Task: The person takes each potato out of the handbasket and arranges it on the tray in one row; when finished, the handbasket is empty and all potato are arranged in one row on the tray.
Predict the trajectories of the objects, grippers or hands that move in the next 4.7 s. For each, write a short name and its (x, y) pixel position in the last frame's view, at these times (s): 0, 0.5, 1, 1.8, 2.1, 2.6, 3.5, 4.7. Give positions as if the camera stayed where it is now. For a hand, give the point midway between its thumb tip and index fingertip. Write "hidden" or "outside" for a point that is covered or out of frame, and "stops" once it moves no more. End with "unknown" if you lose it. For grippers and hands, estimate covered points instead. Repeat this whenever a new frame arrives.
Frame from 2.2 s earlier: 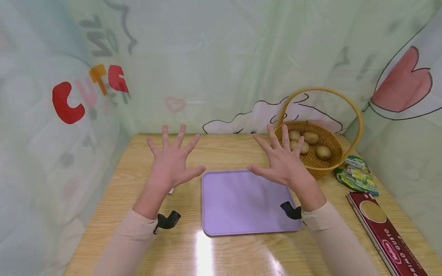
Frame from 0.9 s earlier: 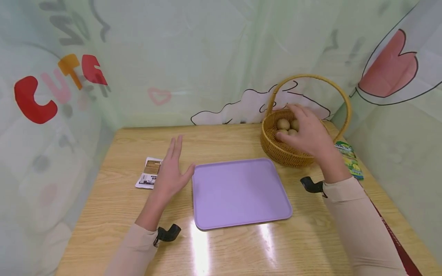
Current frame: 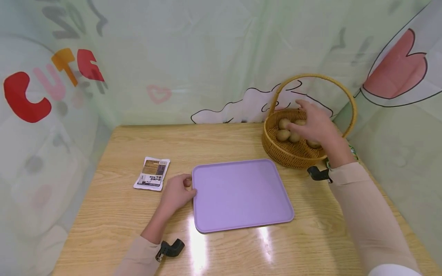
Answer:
small brown potato: (282, 136) (282, 136) (282, 136) (282, 136) (282, 136) (280, 136) (283, 132) (268, 137)
right hand: (301, 112) (301, 113) (298, 114) (293, 124) (288, 129) (285, 133) (290, 130) (276, 138)

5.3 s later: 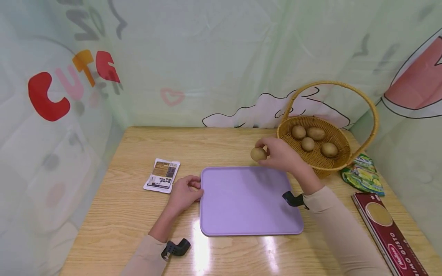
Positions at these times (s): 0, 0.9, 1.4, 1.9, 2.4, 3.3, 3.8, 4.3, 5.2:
small brown potato: (258, 154) (225, 169) (212, 174) stops
right hand: (268, 155) (234, 169) (222, 175) (224, 175) (236, 170) (276, 148) (293, 135) (308, 128) (316, 133)

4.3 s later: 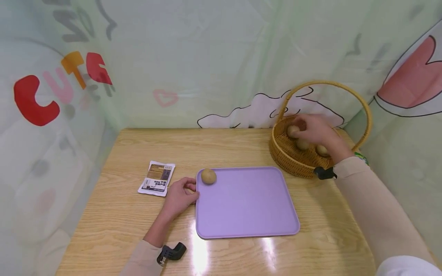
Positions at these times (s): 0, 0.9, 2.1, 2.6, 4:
small brown potato: (303, 144) (303, 144) (303, 145) (300, 139) (256, 151)
right hand: (303, 128) (311, 133) (310, 143) (306, 138) (264, 151)

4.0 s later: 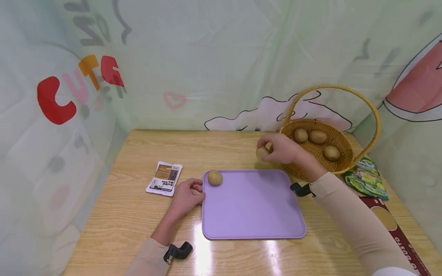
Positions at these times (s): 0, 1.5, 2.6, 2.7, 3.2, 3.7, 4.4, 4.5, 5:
small brown potato: (262, 153) (232, 177) stops
right hand: (271, 153) (240, 175) (269, 149) (272, 146) (292, 134) (309, 130) (307, 132) stops

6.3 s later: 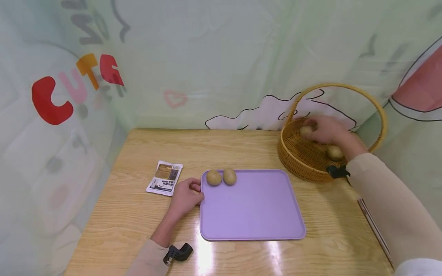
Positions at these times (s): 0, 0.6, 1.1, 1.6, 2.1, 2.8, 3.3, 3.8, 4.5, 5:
small brown potato: (307, 132) (287, 136) (266, 150) (253, 166) (242, 174) stops
right hand: (312, 130) (294, 136) (274, 150) (261, 167) (249, 175) (250, 174) (264, 163) (285, 143) (308, 138) (323, 138)

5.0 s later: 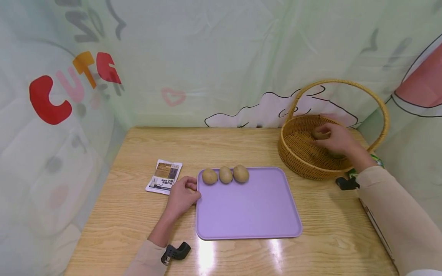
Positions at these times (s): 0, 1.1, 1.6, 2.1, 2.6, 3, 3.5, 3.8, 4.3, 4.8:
small brown potato: (336, 153) (330, 153) (324, 151) (316, 144) (301, 146) (293, 147) (277, 157) (267, 166) (259, 175) (255, 175)
right hand: (324, 135) (335, 149) (331, 147) (318, 144) (306, 145) (298, 148) (282, 159) (273, 167) (264, 175) (261, 174)

